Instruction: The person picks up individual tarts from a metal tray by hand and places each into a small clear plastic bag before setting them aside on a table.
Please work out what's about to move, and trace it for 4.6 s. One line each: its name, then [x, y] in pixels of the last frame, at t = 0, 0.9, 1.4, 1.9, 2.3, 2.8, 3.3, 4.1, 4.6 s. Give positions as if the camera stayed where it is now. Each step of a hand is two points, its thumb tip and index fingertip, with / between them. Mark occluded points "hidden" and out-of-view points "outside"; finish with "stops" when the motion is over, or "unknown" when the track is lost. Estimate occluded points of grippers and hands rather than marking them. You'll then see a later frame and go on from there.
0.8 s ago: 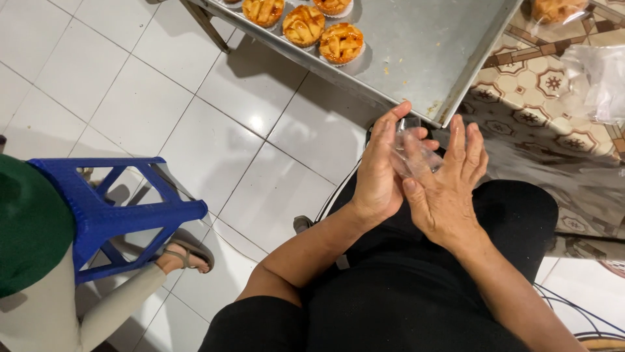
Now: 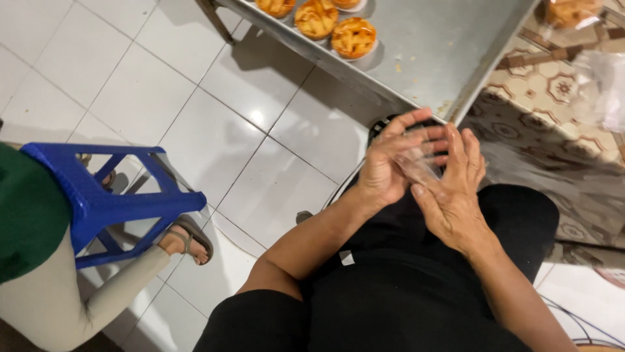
small clear plastic bag: [418, 163] [414, 170] [422, 181] [451, 194] [529, 193] [606, 187] outside outside [586, 222]
left hand: [418, 135]/[427, 112] [403, 138]/[398, 135] [403, 142]/[400, 142] [442, 145]/[444, 144] [515, 137]/[534, 131] [587, 118]/[617, 110] outside outside [552, 189]/[580, 202]
right hand: [416, 187]/[403, 164] [404, 192]/[403, 161] [469, 209]/[482, 180] unknown

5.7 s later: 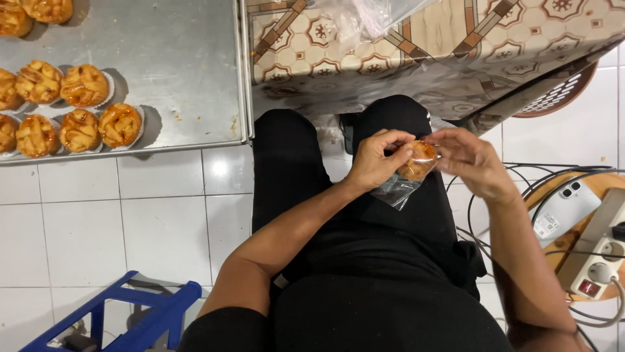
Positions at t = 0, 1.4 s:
lattice tart in white paper liner: [417, 161] [409, 187]
left hand: [412, 151]/[413, 137] [399, 156]/[400, 160]
right hand: [436, 165]/[429, 139] [427, 156]/[424, 158]

